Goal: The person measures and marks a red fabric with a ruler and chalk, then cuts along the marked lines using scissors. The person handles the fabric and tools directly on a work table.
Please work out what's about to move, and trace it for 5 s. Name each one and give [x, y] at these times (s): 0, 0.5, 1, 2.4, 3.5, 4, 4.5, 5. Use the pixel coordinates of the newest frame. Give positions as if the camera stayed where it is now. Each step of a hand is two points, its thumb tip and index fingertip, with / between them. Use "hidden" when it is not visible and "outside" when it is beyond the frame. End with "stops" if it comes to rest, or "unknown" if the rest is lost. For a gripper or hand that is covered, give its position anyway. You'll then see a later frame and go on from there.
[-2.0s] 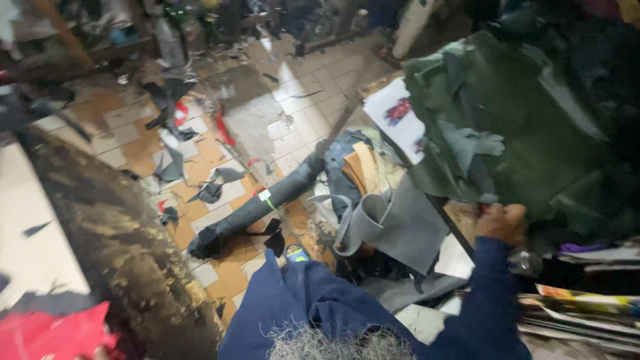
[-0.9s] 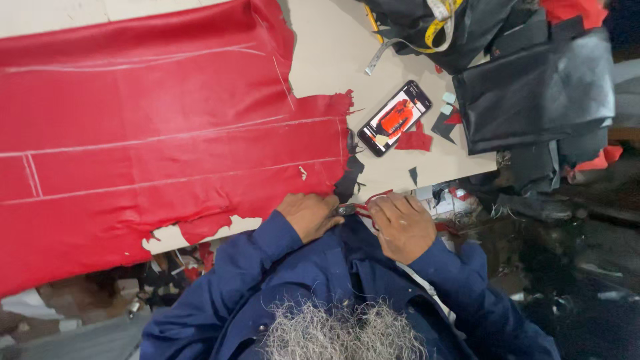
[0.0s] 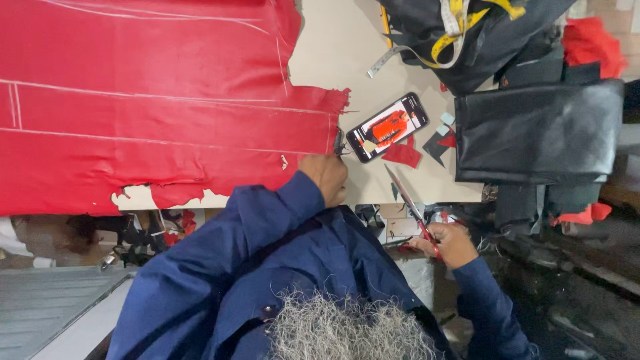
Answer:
red-handled scissors: [416, 215] [408, 187] [413, 172] [327, 149] [244, 138] [210, 136] [188, 134] [168, 129]
large chalk-marked red leather sheet: [150, 100] [150, 100] [188, 129] [194, 119] [172, 110] [161, 100] [131, 102] [110, 98]
small black leather scrap: [339, 150] [358, 212] hidden hidden hidden hidden hidden hidden
left hand: [340, 180]/[335, 170] [349, 227]/[344, 218] [319, 180]/[317, 169] [307, 174]/[301, 164] [253, 176]/[244, 185] [250, 175]/[240, 184] [212, 183]/[208, 187] [127, 170]/[116, 162]
right hand: [413, 243]/[423, 246] [410, 211]/[427, 213] [429, 191]/[446, 193] [341, 171]/[361, 168] [256, 155]/[276, 150] [220, 152]/[244, 145] [199, 149]/[221, 144] [179, 145]/[197, 139]

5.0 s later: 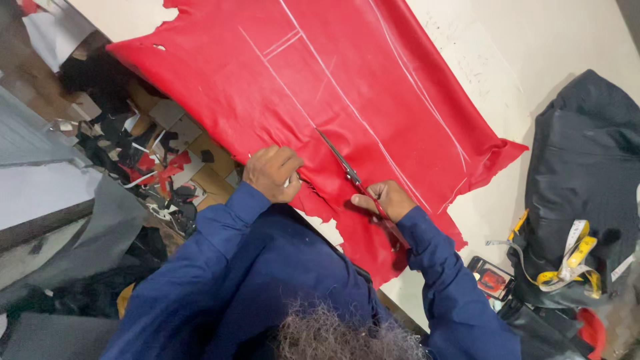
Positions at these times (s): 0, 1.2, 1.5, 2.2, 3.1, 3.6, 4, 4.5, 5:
red-handled scissors: [353, 177] [310, 121] [308, 114] [391, 298] [403, 266] [412, 270] [459, 259] [471, 254] [466, 238]
large chalk-marked red leather sheet: [335, 110] [320, 83] [325, 82] [374, 116] [393, 122] [389, 124] [392, 132] [387, 141] [384, 140]
left hand: [293, 175]/[299, 165] [294, 170]/[295, 162] [297, 171]/[301, 161] [420, 239]/[427, 240] [419, 245]/[431, 244] [425, 246]/[437, 242] [434, 249]/[445, 244] stops
right hand: [352, 198]/[372, 210] [310, 139]/[330, 155] [305, 141]/[327, 154] [382, 317]/[372, 325] [395, 274]/[378, 281] [403, 280]/[390, 290] [462, 283]/[463, 288] [472, 279]/[487, 284] [467, 263]/[483, 268]

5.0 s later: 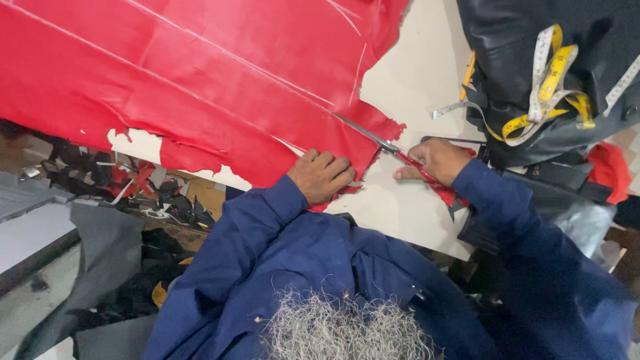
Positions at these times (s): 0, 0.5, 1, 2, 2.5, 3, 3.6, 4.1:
red-handled scissors: [389, 148] [365, 127] [336, 104] [233, 45] [194, 21] [164, 7] outside outside
large chalk-marked red leather sheet: [215, 80] [199, 68] [207, 50] [183, 36] [178, 30] [174, 31] [178, 32] [171, 21]
left hand: [344, 183]/[351, 171] [344, 177]/[347, 167] [344, 168]/[346, 160] [336, 156]/[342, 147] [337, 150]/[341, 139] [338, 150]/[340, 139] [336, 153]/[341, 140] [338, 156]/[342, 148]
right hand: [395, 178]/[423, 174] [369, 160]/[405, 150] [344, 134]/[379, 131] [246, 73]/[277, 82] [214, 52]/[248, 53] [180, 34]/[217, 39] [125, 1]/[168, 16] [115, 4]/[161, 13]

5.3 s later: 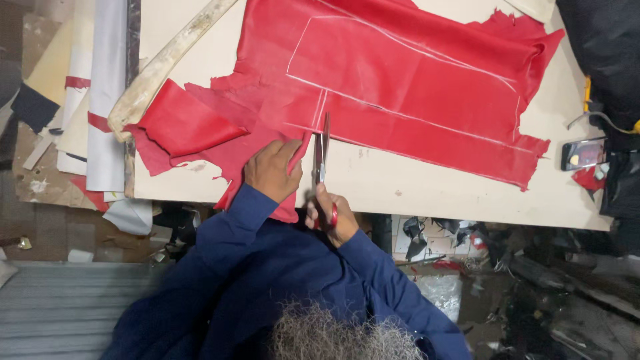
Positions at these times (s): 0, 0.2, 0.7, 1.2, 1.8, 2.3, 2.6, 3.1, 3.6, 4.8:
red-handled scissors: [321, 172] [318, 162] [314, 157] [329, 159] [483, 237] [529, 228] [572, 173] [574, 171] [575, 219] [507, 259]
large chalk-marked red leather sheet: [370, 90] [371, 93] [369, 92] [380, 95] [376, 67] [376, 67] [398, 63] [392, 83] [394, 109] [440, 118]
long red leather strip: hidden hidden hidden [438, 150] [486, 155] outside outside stops
left hand: [298, 163]/[298, 145] [299, 164]/[303, 143] [299, 164]/[305, 144] [310, 163]/[311, 146] [459, 154]/[459, 147] outside [378, 137]/[384, 89] [313, 165]/[315, 132] [347, 171]/[325, 143] [537, 214]/[552, 203]
right hand: [323, 186]/[314, 210] [314, 173]/[301, 196] [306, 166]/[301, 194] [328, 177]/[322, 201] [471, 245]/[458, 254] [514, 244]/[517, 255] [551, 186]/[571, 194] [555, 192]/[566, 195] [558, 227]/[569, 237] [519, 281]/[509, 291]

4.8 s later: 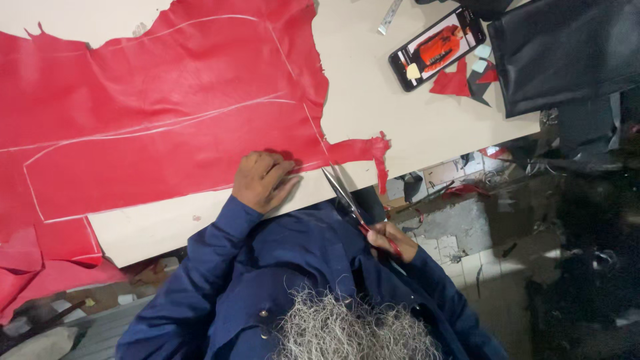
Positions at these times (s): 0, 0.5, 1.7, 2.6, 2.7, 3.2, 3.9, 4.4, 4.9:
red-handled scissors: [356, 213] [345, 196] [339, 160] [344, 99] [335, 98] [302, 84] [275, 80] [232, 94] [181, 113]
large chalk-marked red leather sheet: [160, 125] [164, 132] [152, 140] [176, 133] [175, 133] [180, 122] [172, 116] [155, 120] [134, 124]
left hand: [295, 179]/[291, 162] [292, 173]/[294, 162] [294, 172]/[293, 159] [303, 170]/[298, 160] [303, 171]/[298, 160] [299, 167]/[297, 156] [295, 165]/[294, 156] [288, 165]/[285, 159] [282, 167]/[278, 162]
right hand: [369, 236]/[372, 247] [338, 217]/[343, 227] [339, 178]/[349, 195] [359, 122]/[380, 120] [352, 119]/[378, 113] [325, 102]/[352, 86] [298, 103]/[324, 63] [253, 114]/[277, 83] [199, 132]/[227, 118]

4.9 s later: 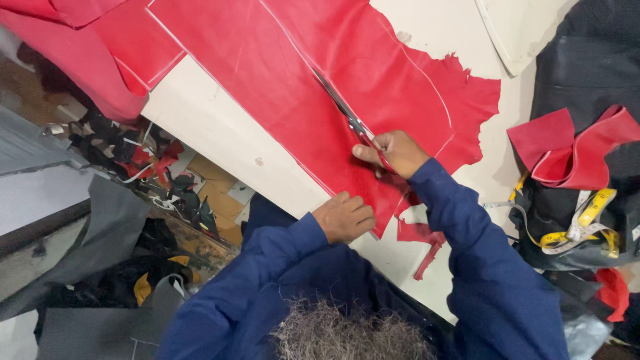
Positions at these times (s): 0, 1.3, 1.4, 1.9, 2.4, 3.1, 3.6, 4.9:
red-handled scissors: [357, 125] [286, 40] [285, 35] [273, 6] [248, 106] [225, 95] [219, 92] [419, 263]
large chalk-marked red leather sheet: [315, 80] [253, 41] [254, 44] [252, 43] [261, 25] [236, 23] [242, 15] [357, 139]
left hand: [362, 228]/[365, 223] [357, 218]/[358, 212] [357, 217]/[357, 211] [356, 210]/[358, 203] [282, 199]/[283, 193] [147, 81]/[132, 64] [152, 78]/[136, 58] [392, 246]/[387, 253]
right hand: [353, 150]/[377, 167] [289, 64]/[320, 83] [291, 63]/[321, 77] [283, 45]/[320, 43] [260, 107]/[282, 133] [234, 111]/[260, 129] [231, 123]/[257, 134] [430, 283]/[435, 291]

